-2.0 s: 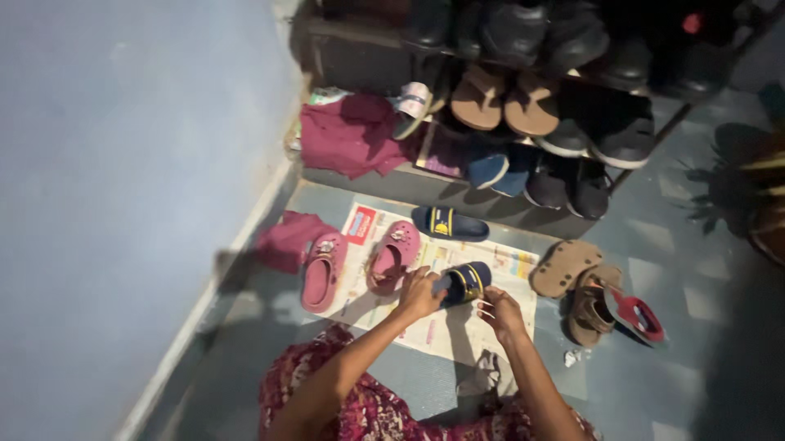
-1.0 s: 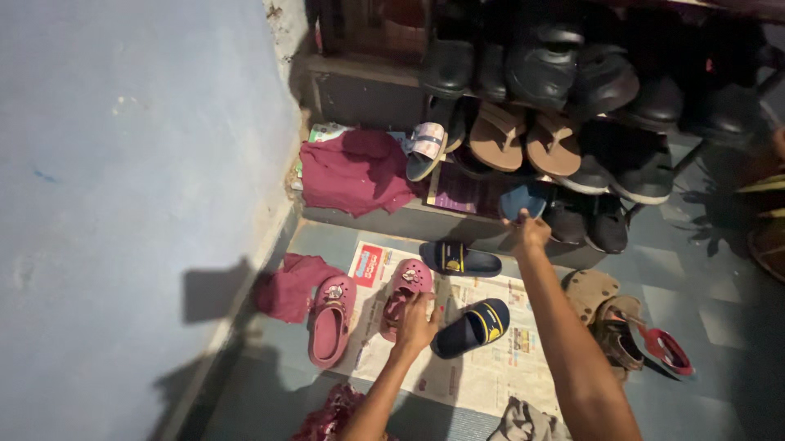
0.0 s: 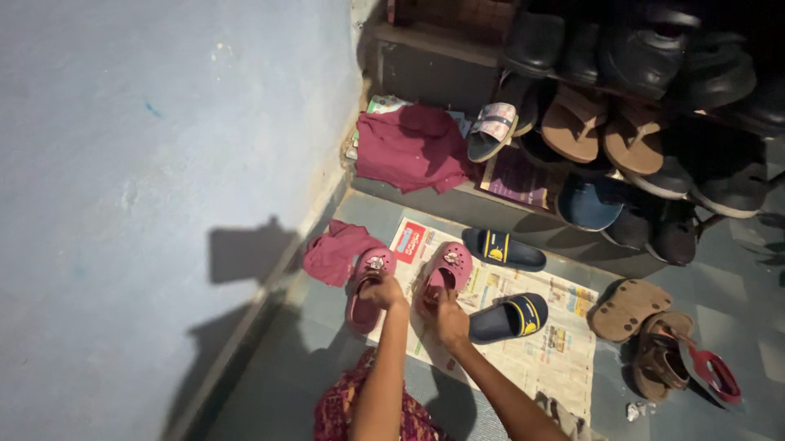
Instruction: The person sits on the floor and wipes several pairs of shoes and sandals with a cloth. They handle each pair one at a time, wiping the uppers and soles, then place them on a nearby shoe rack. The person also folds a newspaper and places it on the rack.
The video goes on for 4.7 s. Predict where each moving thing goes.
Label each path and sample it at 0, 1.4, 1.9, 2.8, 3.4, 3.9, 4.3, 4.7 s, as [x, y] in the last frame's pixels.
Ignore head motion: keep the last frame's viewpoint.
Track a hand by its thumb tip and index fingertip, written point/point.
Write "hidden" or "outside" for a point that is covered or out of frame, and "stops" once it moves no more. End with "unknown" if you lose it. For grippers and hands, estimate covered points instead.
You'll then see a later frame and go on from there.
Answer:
pink clog: [369, 288] [498, 298] [500, 305] [482, 316] [491, 317] [515, 318] [509, 309] [515, 297]
pink clog: [445, 277] [585, 351] stops
off-white wiping cloth: [564, 419] [561, 437] [556, 418] [542, 309] [553, 318] [566, 303] [562, 310] [518, 334]
left hand: [378, 265]/[374, 274] [482, 285]/[488, 289] [495, 296]/[495, 291] [484, 293]/[520, 309] [511, 357]/[510, 333] [495, 303]/[502, 303] [473, 289]/[483, 288] [474, 291]/[483, 290]
right hand: [432, 309]/[439, 292] [588, 425]/[599, 413] [559, 392]/[570, 381] [545, 323]/[542, 309] [534, 324]/[536, 303] [551, 333]/[555, 305] [552, 337]/[554, 312] [516, 357]/[529, 332]

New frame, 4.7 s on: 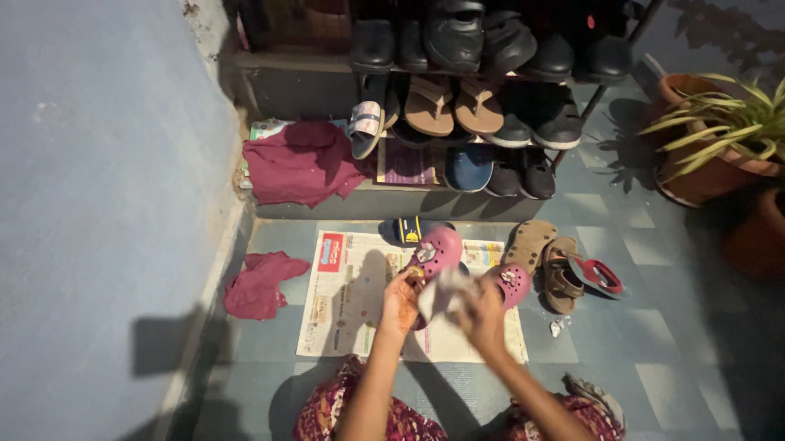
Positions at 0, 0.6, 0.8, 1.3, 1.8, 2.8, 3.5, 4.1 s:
pink clog: [435, 263] [428, 273] [420, 270] [397, 303] [393, 323] stops
pink clog: [509, 285] [509, 285] [509, 285] [509, 285] [461, 278] [444, 280] [432, 282] [450, 316]
off-white wiping cloth: [445, 293] [438, 263] [489, 278] [482, 354] [449, 360] [504, 249] [510, 268] [505, 390]
left hand: [405, 272]/[413, 269] [394, 266]/[427, 265] [380, 265]/[406, 272] [397, 280]/[384, 287] [449, 289]/[450, 278] [401, 278]/[441, 274] [466, 323]/[445, 304] [454, 342]/[448, 326]
right hand: [455, 315]/[458, 289] [449, 295]/[439, 281] [490, 288]/[489, 276] [472, 332]/[482, 312] [442, 351]/[442, 332] [492, 259]/[484, 235] [517, 273]/[505, 251] [477, 367]/[476, 333]

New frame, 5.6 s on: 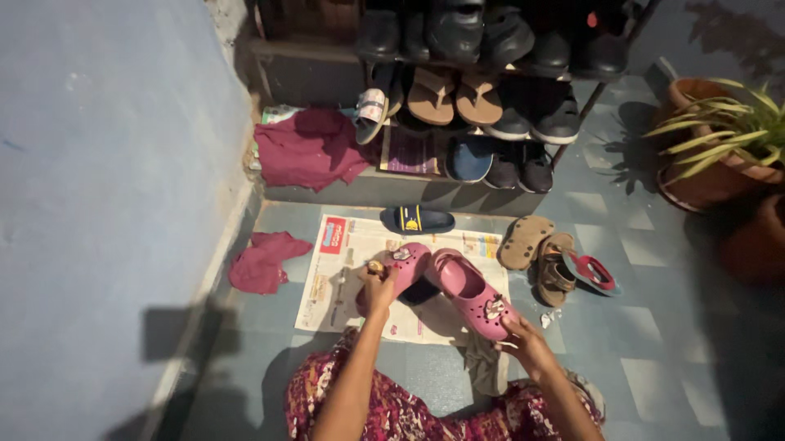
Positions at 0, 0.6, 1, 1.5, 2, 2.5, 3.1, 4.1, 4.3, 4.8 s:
pink clog: [399, 272] [399, 272] [399, 272] [399, 272] [397, 295] [458, 324] [490, 334] [412, 201] [411, 179] [403, 161]
pink clog: [473, 295] [463, 302] [466, 299] [459, 292] [470, 295] [503, 285] [483, 300] [468, 275] [454, 207] [441, 172]
left hand: [396, 267]/[378, 264] [436, 287]/[430, 278] [461, 305]/[453, 281] [409, 275]/[405, 271] [395, 281]/[388, 282] [413, 281]/[409, 272] [489, 330]/[465, 307] [401, 228]/[402, 223] [401, 203]/[396, 198] [399, 171]/[384, 167]
right hand: [508, 318]/[501, 311] [490, 321]/[492, 311] [487, 312]/[499, 304] [486, 308]/[490, 302] [499, 314]/[496, 317] [533, 316]/[531, 322] [507, 333]/[492, 333] [474, 305]/[478, 323] [461, 235]/[463, 251] [438, 175]/[435, 190]

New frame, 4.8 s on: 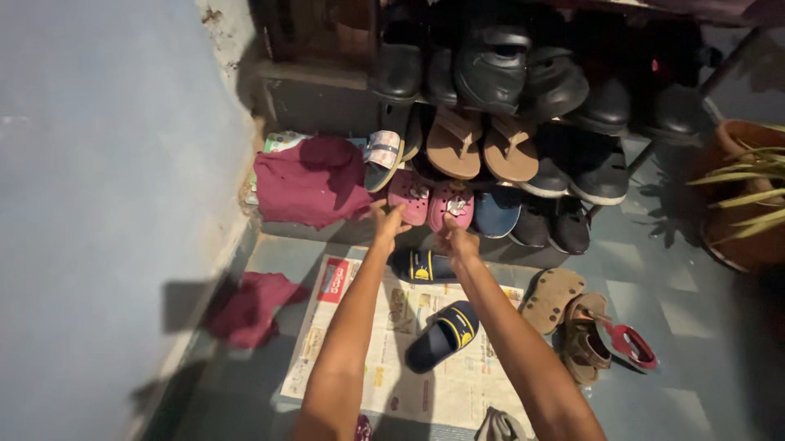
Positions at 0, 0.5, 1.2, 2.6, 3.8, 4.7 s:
navy slide with yellow stripes: [443, 336] [443, 336] [445, 341] [390, 340] [434, 339] [446, 357]
navy slide with yellow stripes: [426, 266] [426, 266] [426, 266] [419, 288] [473, 306] [492, 334]
left hand: [404, 205]/[387, 199] [397, 208]/[385, 202] [428, 318]/[431, 319] [414, 339]/[405, 326] [437, 367]/[415, 310] [436, 376]/[447, 317]
right hand: [447, 214]/[443, 229] [443, 209]/[440, 224] [448, 340]/[475, 314] [441, 283]/[438, 269] [469, 314]/[498, 288] [516, 315]/[514, 305]

